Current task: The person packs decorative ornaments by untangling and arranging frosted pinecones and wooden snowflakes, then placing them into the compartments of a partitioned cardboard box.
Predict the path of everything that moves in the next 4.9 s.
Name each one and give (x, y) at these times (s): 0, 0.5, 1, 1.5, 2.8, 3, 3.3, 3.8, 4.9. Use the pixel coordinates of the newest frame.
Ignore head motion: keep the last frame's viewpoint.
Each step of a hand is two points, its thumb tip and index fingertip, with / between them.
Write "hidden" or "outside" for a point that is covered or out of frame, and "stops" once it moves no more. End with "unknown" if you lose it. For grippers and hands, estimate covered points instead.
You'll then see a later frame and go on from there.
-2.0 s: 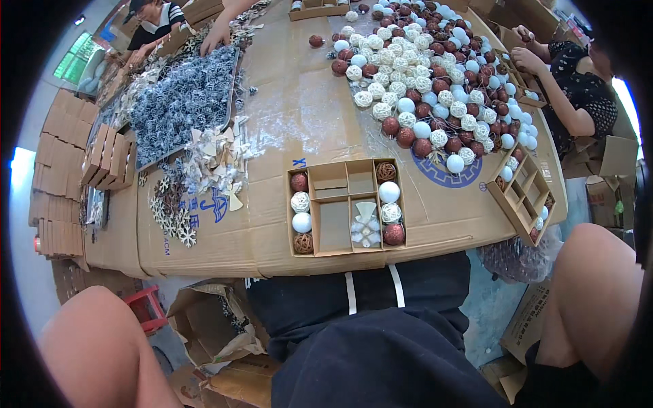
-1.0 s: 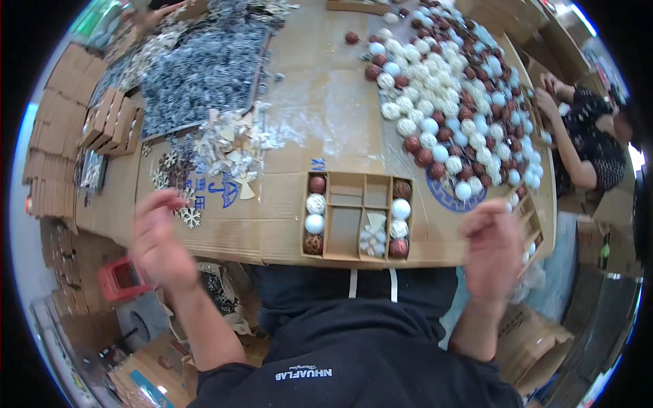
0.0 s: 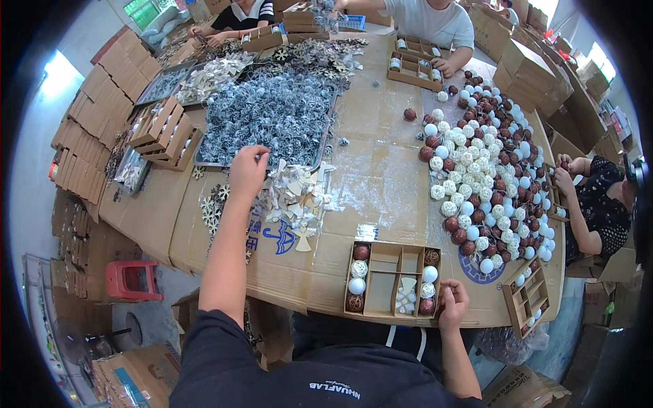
bunch of frosted pinecones: (343, 142) (343, 142) (343, 142) (343, 142) (352, 139) (360, 124) (353, 127) (341, 133) hidden
frosted pinecone: hidden hidden hidden (269, 174) (298, 256) stops
left hand: (266, 155)/(265, 151) (287, 134)/(282, 120) (259, 102)/(260, 105) (261, 154)/(263, 165) (317, 268)/(317, 253) (314, 269)/(315, 253) (315, 268)/(318, 254) (313, 268)/(317, 254) (312, 267)/(312, 246)
right hand: (446, 287)/(443, 283) (444, 288)/(443, 284) (441, 286)/(439, 284) (451, 280)/(447, 281) (355, 114)/(355, 121) (360, 101)/(354, 107) (331, 126)/(339, 134) (350, 107)/(345, 112) (332, 132)/(328, 130)

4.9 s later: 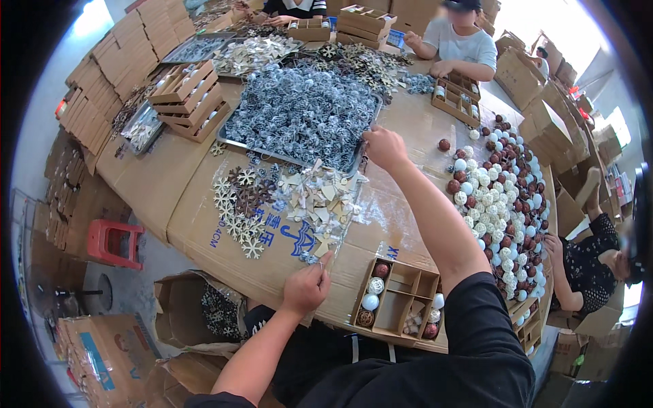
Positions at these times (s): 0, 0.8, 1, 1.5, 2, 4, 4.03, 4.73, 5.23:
bunch of frosted pinecones: hidden (387, 119) (398, 101) (439, 216) (429, 294) (502, 315) (505, 315) (497, 319) (492, 318)
frosted pinecone: (309, 259) (311, 254) (309, 255) hidden hidden (389, 284) (390, 284) hidden hidden
left hand: (324, 273)/(329, 253) (324, 268)/(331, 249) (322, 267)/(328, 248) (357, 261)/(338, 234) (395, 287)/(394, 288) (370, 266)/(384, 261) (371, 269)/(386, 263) (293, 140)/(290, 143) (281, 131)/(293, 130)
right hand: (370, 142)/(365, 139) (376, 97)/(379, 96) (387, 75)/(402, 82) (415, 167)/(419, 180) (433, 257)/(426, 263) (500, 311)/(502, 310) (500, 311)/(502, 311) (498, 304)/(494, 307) (490, 303)/(485, 306)

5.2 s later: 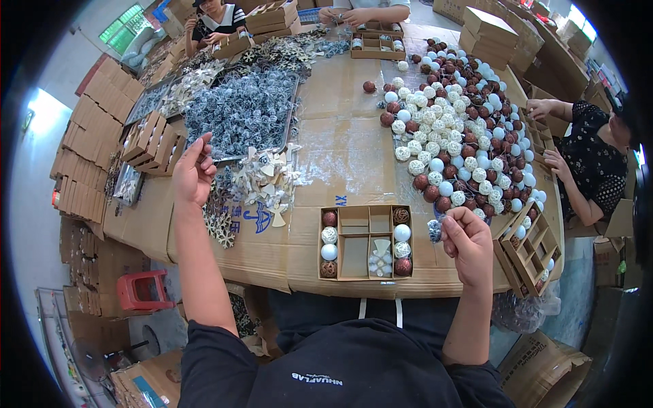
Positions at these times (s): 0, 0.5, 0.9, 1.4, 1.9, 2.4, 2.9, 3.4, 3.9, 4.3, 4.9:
bunch of frosted pinecones: (436, 231) (390, 275) (373, 259) (394, 268) (390, 264) (386, 288) (384, 260) (386, 243) (391, 247) (396, 241) (390, 248)
left hand: (199, 141)/(210, 136) (378, 261)/(386, 244) (377, 279)/(377, 269) (376, 271)/(378, 261) (380, 268)/(384, 241) (390, 284)/(391, 271) (379, 261)/(381, 237) (380, 257)/(377, 238) (377, 258)/(375, 239) (382, 254)/(375, 230) (388, 255)/(385, 234)
right hand: (448, 218)/(445, 222) (386, 262)/(385, 254) (389, 272)/(393, 265) (381, 274)/(385, 256) (375, 266)/(380, 262) (390, 273)/(384, 279) (391, 256)/(386, 264) (407, 236)/(400, 247) (411, 239)/(405, 249) (419, 237)/(413, 247) (402, 256)/(405, 269)

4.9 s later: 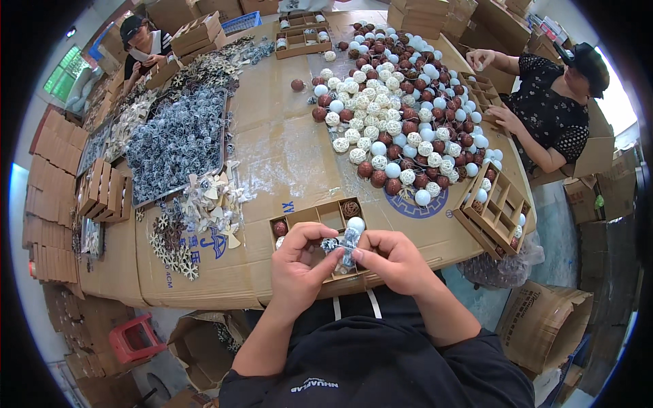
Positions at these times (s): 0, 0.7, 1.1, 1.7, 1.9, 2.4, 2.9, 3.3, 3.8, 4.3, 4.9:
bunch of frosted pinecones: (342, 246) (347, 250) (355, 241) (357, 274) (356, 269) (342, 256) (356, 318) (361, 311) (366, 303) (365, 285) (351, 273)
left hand: (341, 253)/(333, 233) (357, 269)/(339, 254) (335, 248)/(328, 247) (351, 264)/(351, 253) (346, 265)/(346, 259) (343, 265)/(337, 227) (366, 310)/(367, 307) (361, 289)/(362, 292) (365, 288)/(369, 280) (369, 269)/(369, 265) (347, 253)/(350, 261)
right hand: (356, 251)/(363, 263) (358, 247)/(374, 256) (364, 239)/(372, 253) (356, 255)/(360, 264) (359, 250)/(361, 261) (349, 259)/(350, 264) (376, 298)/(373, 299) (376, 284)/(347, 263) (380, 286)/(354, 277) (385, 267)/(362, 261) (368, 258)/(349, 247)

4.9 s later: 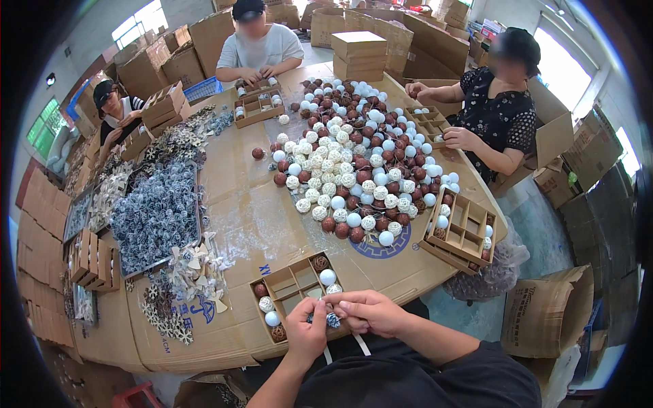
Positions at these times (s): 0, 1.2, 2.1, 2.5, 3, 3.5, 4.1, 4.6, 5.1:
bunch of frosted pinecones: (331, 320) (324, 344) (307, 308) (303, 311) (289, 315) (277, 313) (283, 309) hidden hidden
left hand: (323, 303)/(328, 310) (333, 343)/(341, 337) (306, 300)/(305, 290) (306, 297)/(310, 298) (289, 301)/(296, 306) (284, 300)/(290, 304) (294, 298)/(296, 305) (315, 267)/(310, 264) (324, 274)/(312, 245)
right hand: (342, 304)/(323, 298) (344, 346)/(338, 341) (323, 314)/(318, 304) (317, 320)/(315, 313) (305, 326)/(304, 320) (300, 325)/(296, 318) (319, 311)/(320, 308) (364, 275)/(367, 276) (360, 274)/(363, 276)

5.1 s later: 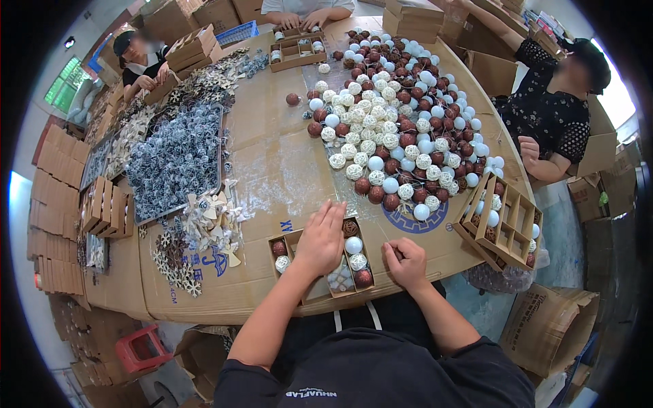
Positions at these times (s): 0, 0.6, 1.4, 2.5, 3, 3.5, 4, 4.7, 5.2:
pale wooden snowflake: hidden hidden (222, 262) (198, 273) (320, 316) (309, 334) (263, 338) (227, 343) (225, 309)
brown wooden snowflake: hidden hidden hidden hidden hidden hidden hidden (187, 267) (233, 292)
left hand: (349, 239)/(341, 206) (354, 248)/(332, 198) (234, 258)/(221, 254) (203, 267)/(193, 257) (325, 310)/(320, 288) (318, 330)/(315, 331) (266, 350)/(266, 288) (214, 326)/(192, 314) (231, 301)/(204, 283)
right hand: (387, 246)/(389, 248) (387, 243)/(389, 245) (391, 240)/(393, 242) (396, 235)/(396, 237) (323, 300)/(316, 289) (337, 278)/(343, 294) (267, 290)/(268, 296) (186, 271)/(194, 264) (236, 298)/(241, 303)

